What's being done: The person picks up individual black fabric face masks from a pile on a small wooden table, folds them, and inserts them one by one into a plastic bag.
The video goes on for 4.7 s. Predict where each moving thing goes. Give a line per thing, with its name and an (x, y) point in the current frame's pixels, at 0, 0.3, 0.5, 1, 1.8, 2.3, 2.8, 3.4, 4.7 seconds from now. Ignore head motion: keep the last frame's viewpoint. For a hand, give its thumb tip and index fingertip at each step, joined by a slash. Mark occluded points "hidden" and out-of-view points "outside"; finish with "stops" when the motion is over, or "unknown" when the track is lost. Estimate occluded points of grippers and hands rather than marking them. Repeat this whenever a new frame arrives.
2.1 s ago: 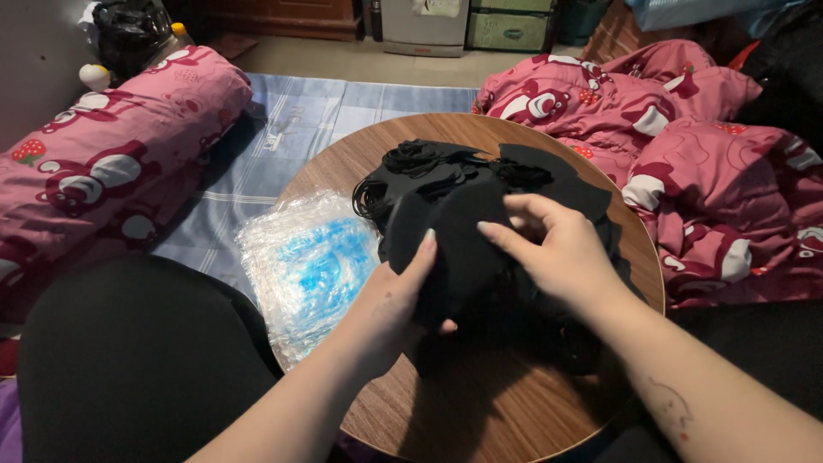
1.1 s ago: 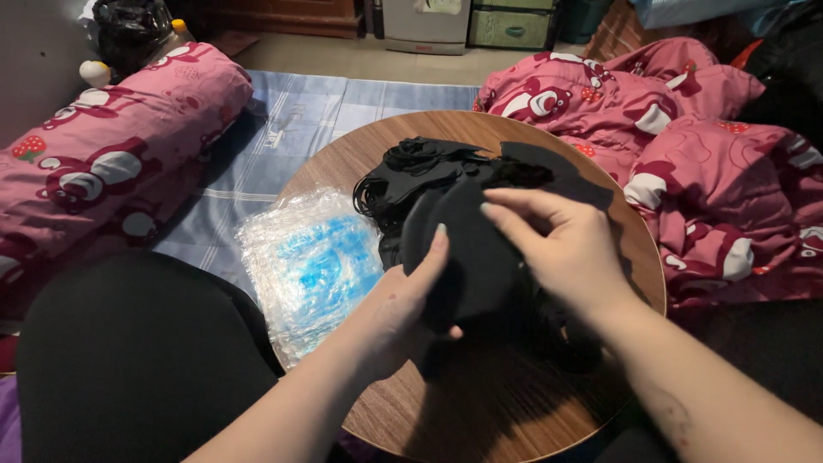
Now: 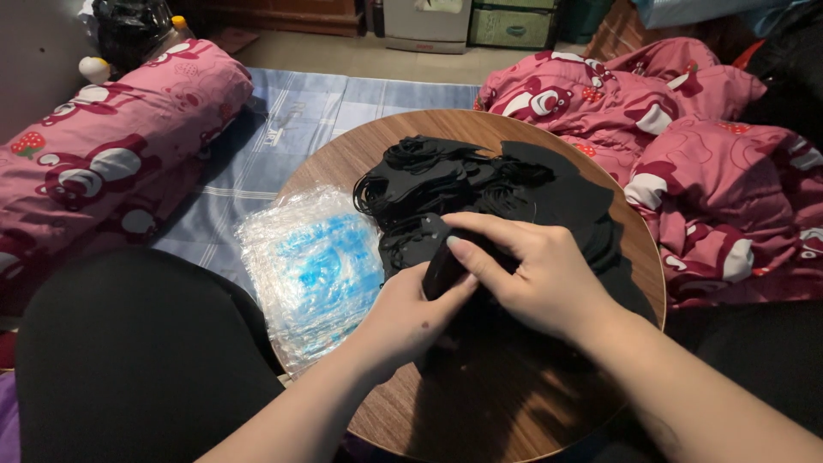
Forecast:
stack of black face masks: (457, 273) (455, 274) (455, 273) (435, 242) (480, 257) (475, 247) (476, 253) (475, 252) (469, 290)
clear plastic bag with blue print: (316, 268) (316, 268) (316, 268) (316, 268) (316, 268) (316, 268) (316, 265) (224, 172) (443, 225)
left hand: (472, 278)/(466, 303) (461, 279)/(457, 306) (453, 281)/(448, 310) (424, 213)/(417, 249) (448, 262)/(425, 270) (274, 242)/(251, 254) (299, 238)/(275, 262) (223, 178)/(240, 183) (378, 203)/(382, 206)
right hand: (463, 252)/(452, 222) (454, 266)/(443, 228) (450, 268)/(438, 232) (510, 272)/(496, 234) (494, 250)/(482, 232) (496, 238)/(487, 220) (493, 247)/(481, 227) (490, 238)/(483, 228) (480, 259)/(473, 262)

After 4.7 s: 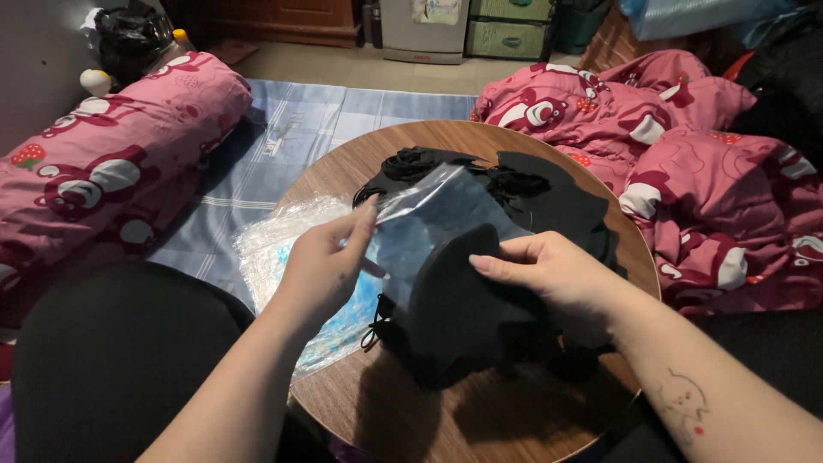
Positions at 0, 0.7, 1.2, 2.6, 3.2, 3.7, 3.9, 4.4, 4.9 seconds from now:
stack of black face masks: (465, 296) (452, 288) (457, 293) (481, 284) (493, 270) (469, 285) (467, 286) (394, 208) (494, 240)
clear plastic bag with blue print: (437, 231) (421, 193) (458, 237) (458, 234) (495, 245) (475, 270) (474, 271) (404, 196) (495, 229)
left hand: (376, 211)/(379, 213) (408, 224)/(426, 218) (429, 250)/(446, 244) (497, 305)/(526, 264) (445, 250)/(445, 225) (431, 247)/(432, 271) (428, 252)/(428, 275) (385, 206)/(412, 224) (431, 233)/(444, 256)
right hand: (476, 266)/(470, 269) (476, 277)/(457, 259) (474, 282)/(455, 257) (494, 258)/(475, 250) (486, 244)/(484, 226) (450, 270)/(456, 268) (488, 256)/(479, 258) (488, 212)/(464, 226) (519, 204)/(516, 210)

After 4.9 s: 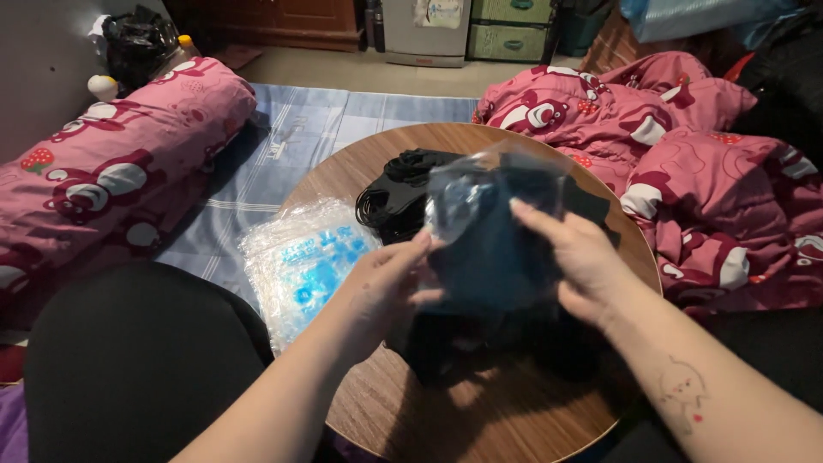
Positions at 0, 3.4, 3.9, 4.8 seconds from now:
left hand: (432, 236)/(445, 257) (418, 241)/(428, 266) (383, 227)/(431, 270) (412, 253)/(429, 278)

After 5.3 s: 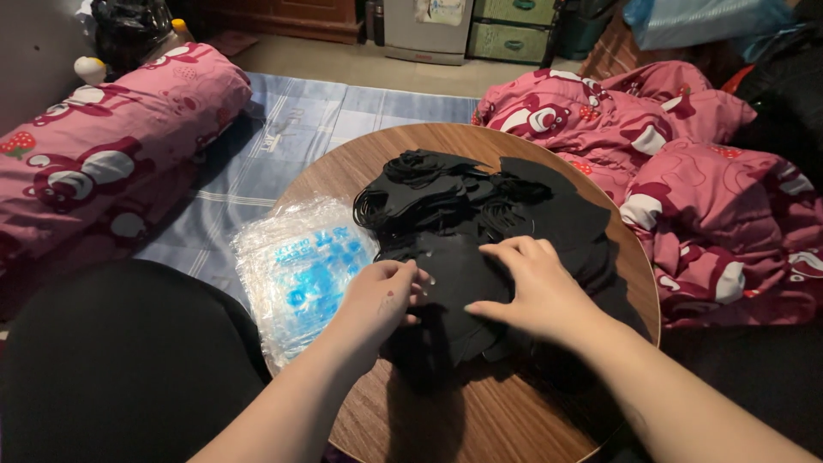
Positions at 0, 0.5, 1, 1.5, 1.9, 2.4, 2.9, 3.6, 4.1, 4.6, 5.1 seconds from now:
black fabric face mask: (457, 280) (462, 281) (455, 281) (403, 235) (395, 224) (381, 219) (419, 247) (464, 272) stops
black fabric face mask: hidden hidden hidden (459, 292) (459, 288) (501, 250) (547, 258) (484, 268) (476, 273) stops
left hand: (414, 261)/(427, 280) (406, 259)/(420, 274) (479, 334)/(478, 305) (410, 238)/(415, 234) (387, 227)/(399, 242) (368, 217)/(392, 237) (413, 231)/(423, 252) (452, 253)/(479, 280) (446, 251)/(469, 279) (447, 253)/(466, 285) (449, 256)/(467, 289)
right hand: (473, 309)/(485, 249) (488, 289)/(501, 269) (484, 252)/(465, 249) (468, 287)/(485, 242) (468, 301)/(480, 243) (531, 218)/(531, 216) (595, 176)/(560, 209) (495, 245)/(492, 223) (487, 251)/(483, 227) (486, 252)/(484, 234) (486, 253)/(485, 239)

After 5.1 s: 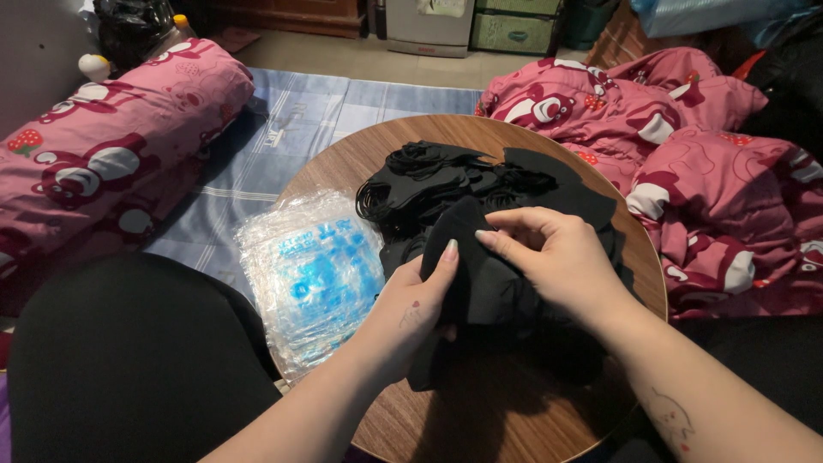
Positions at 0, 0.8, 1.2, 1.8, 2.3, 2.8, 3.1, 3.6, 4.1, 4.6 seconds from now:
black fabric face mask: (463, 266) (467, 274) (362, 208) (368, 204) (396, 215) (435, 245) (457, 261) (462, 266) (464, 273) (464, 285)
black fabric face mask: hidden hidden (452, 299) (441, 294) (508, 273) (483, 243) (474, 262) (472, 266) (472, 273) hidden
left hand: (451, 245)/(470, 279) (475, 256)/(477, 292) (355, 194)/(371, 225) (360, 193)/(371, 215) (390, 206)/(399, 237) (440, 217)/(461, 266) (458, 229)/(471, 273) (465, 241)/(476, 286) (465, 248)/(469, 293) (454, 273)/(455, 307)
right hand: (489, 243)/(489, 229) (490, 255)/(486, 248) (490, 280)/(488, 246) (464, 310)/(476, 305) (553, 196)/(520, 215) (494, 229)/(509, 186) (485, 232)/(476, 205) (484, 234)/(473, 211) (479, 230)/(477, 191) (460, 259)/(445, 234)

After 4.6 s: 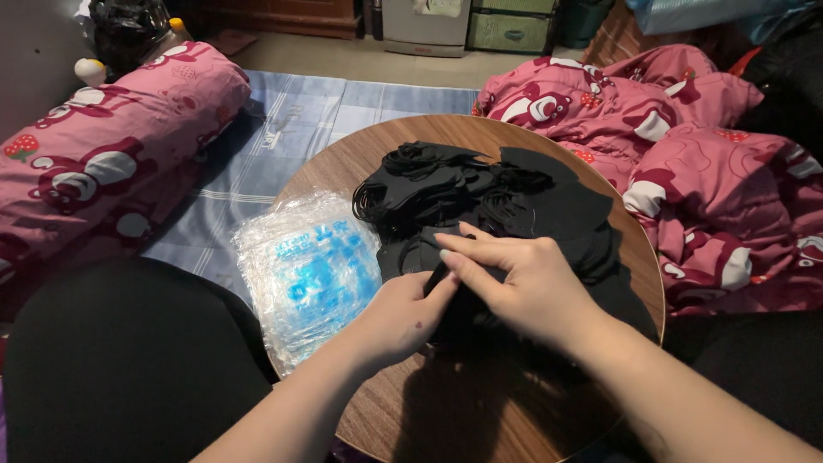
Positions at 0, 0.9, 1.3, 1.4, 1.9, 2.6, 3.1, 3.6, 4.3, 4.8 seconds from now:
black fabric face mask: (460, 286) (355, 212) (356, 210) (354, 211) (376, 218) (415, 245) (457, 267) (462, 273) (461, 277) (414, 233)
black fabric face mask: hidden (462, 295) (465, 281) (482, 268) (556, 243) (483, 240) (475, 266) (470, 273) hidden hidden
left hand: (450, 274)/(452, 307) (317, 181)/(353, 218) (319, 181)/(358, 216) (317, 181)/(356, 216) (339, 193)/(370, 231) (415, 203)/(418, 250) (461, 235)/(474, 275) (469, 249)/(478, 294) (457, 265)/(457, 284) (388, 203)/(401, 249)
right hand: (455, 259)/(440, 234) (485, 363)/(460, 261) (494, 301)/(473, 278) (503, 271)/(487, 259) (578, 209)/(537, 174) (499, 218)/(519, 173) (476, 234)/(475, 199) (472, 241)/(466, 209) (449, 264)/(439, 220) (485, 255)/(476, 225)

